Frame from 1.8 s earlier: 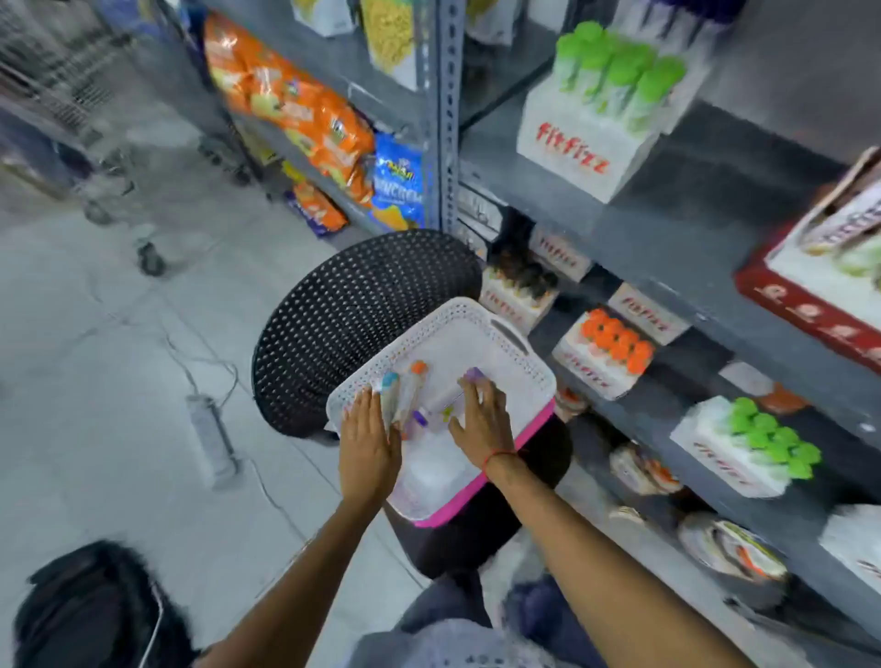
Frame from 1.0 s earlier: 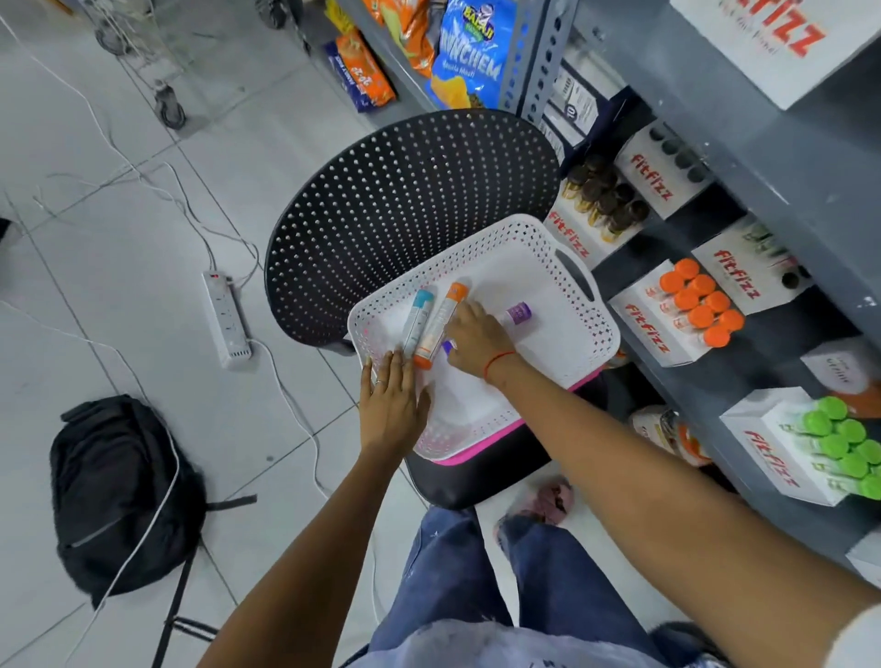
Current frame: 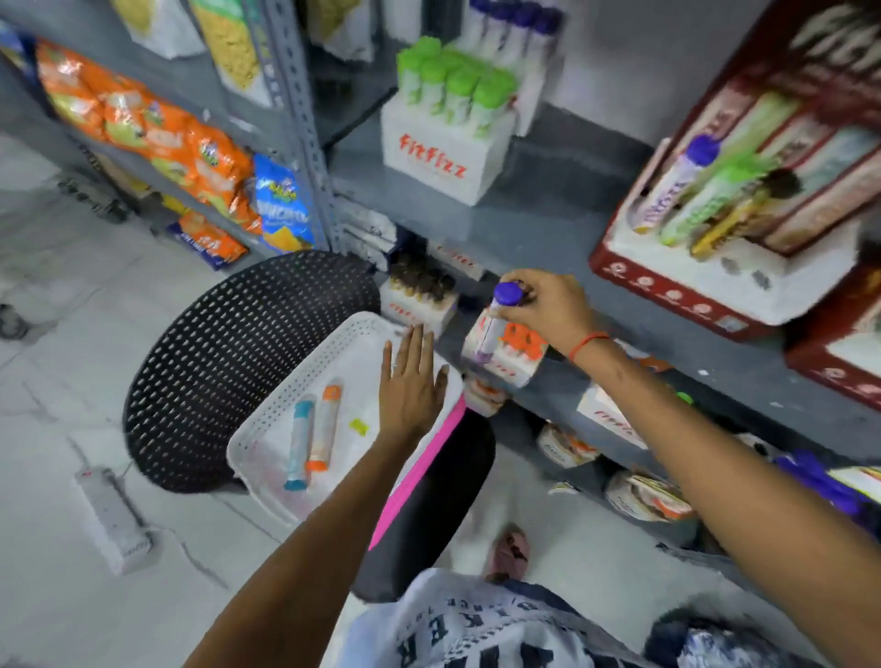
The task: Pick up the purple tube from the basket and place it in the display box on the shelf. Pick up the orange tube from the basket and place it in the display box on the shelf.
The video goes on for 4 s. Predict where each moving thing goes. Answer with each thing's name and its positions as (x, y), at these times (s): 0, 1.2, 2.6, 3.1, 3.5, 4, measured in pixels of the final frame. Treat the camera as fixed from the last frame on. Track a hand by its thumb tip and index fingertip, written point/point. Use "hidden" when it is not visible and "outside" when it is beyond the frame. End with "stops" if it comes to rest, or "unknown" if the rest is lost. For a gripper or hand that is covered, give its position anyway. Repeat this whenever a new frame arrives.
white tube with purple cap: (496, 324) outside outside outside outside hidden
left hand: (441, 370)/(425, 338) (646, 342)/(642, 309) (635, 354)/(637, 321) (638, 355)/(636, 322) (521, 378)/(517, 333) (272, 496)/(250, 488)
right hand: (497, 313)/(503, 288) outside outside outside (583, 319)/(596, 285) (318, 473)/(305, 461)

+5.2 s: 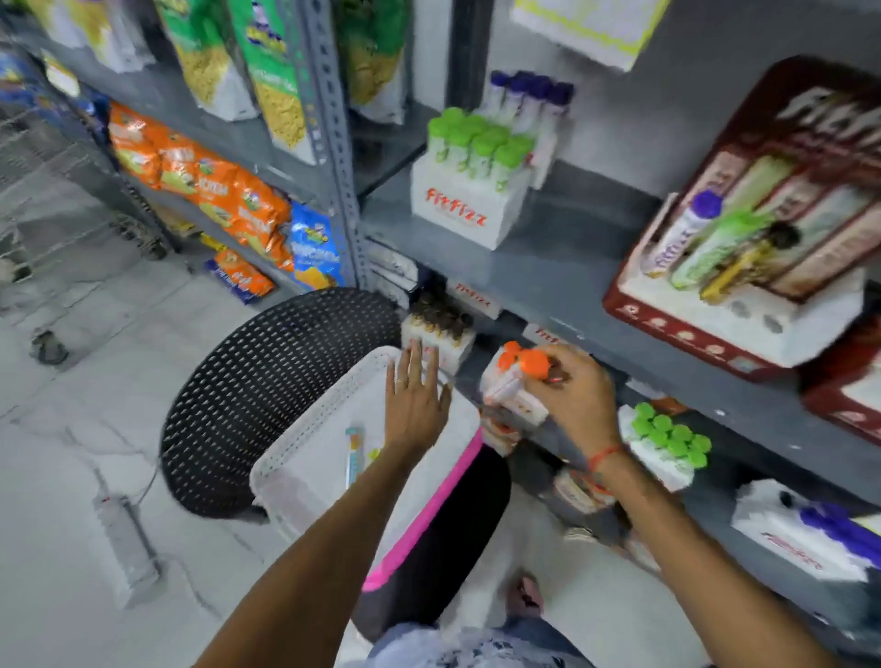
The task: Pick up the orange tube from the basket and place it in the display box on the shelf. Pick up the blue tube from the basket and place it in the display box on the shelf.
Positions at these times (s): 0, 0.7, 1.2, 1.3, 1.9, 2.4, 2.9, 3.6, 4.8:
white tube with orange cap: (515, 377) (687, 269) (679, 280) (680, 281) (683, 281) (679, 278) stops
light blue tube with blue cap: (354, 457) (354, 457) (354, 457) (354, 457) (354, 457) (354, 457) (354, 457) (258, 535) (613, 304)
left hand: (447, 387)/(431, 358) (513, 352)/(478, 309) (518, 358)/(481, 311) (518, 362)/(482, 312) (519, 367)/(485, 316) (518, 365)/(484, 312) (416, 389)/(382, 350) (237, 604)/(202, 581) (482, 342)/(458, 314)
right hand: (522, 375)/(526, 358) (691, 245)/(708, 239) (681, 247)/(704, 254) (688, 254)/(697, 246) (690, 265)/(681, 232) (700, 263)/(676, 237) (499, 316)/(494, 286) (279, 586)/(273, 575) (598, 302)/(596, 279)

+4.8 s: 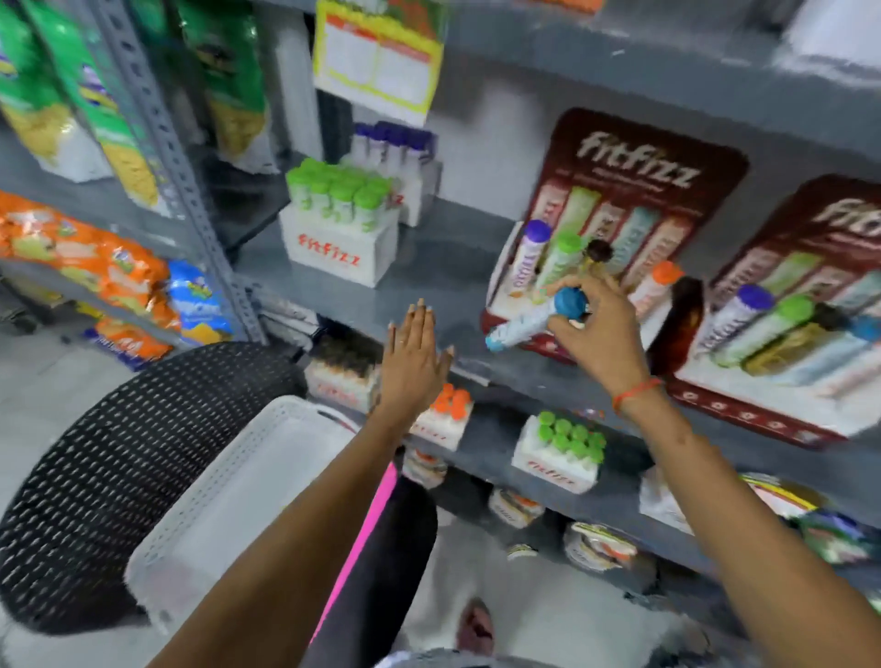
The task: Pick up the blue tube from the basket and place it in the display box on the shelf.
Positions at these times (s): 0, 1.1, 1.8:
light blue tube with blue cap: (534, 321) (643, 285) (612, 275)
left hand: (446, 354)/(425, 325) (474, 348)/(445, 314) (476, 348)/(445, 312)
right hand: (554, 319)/(554, 296) (613, 273)/(601, 248) (609, 272)/(607, 250)

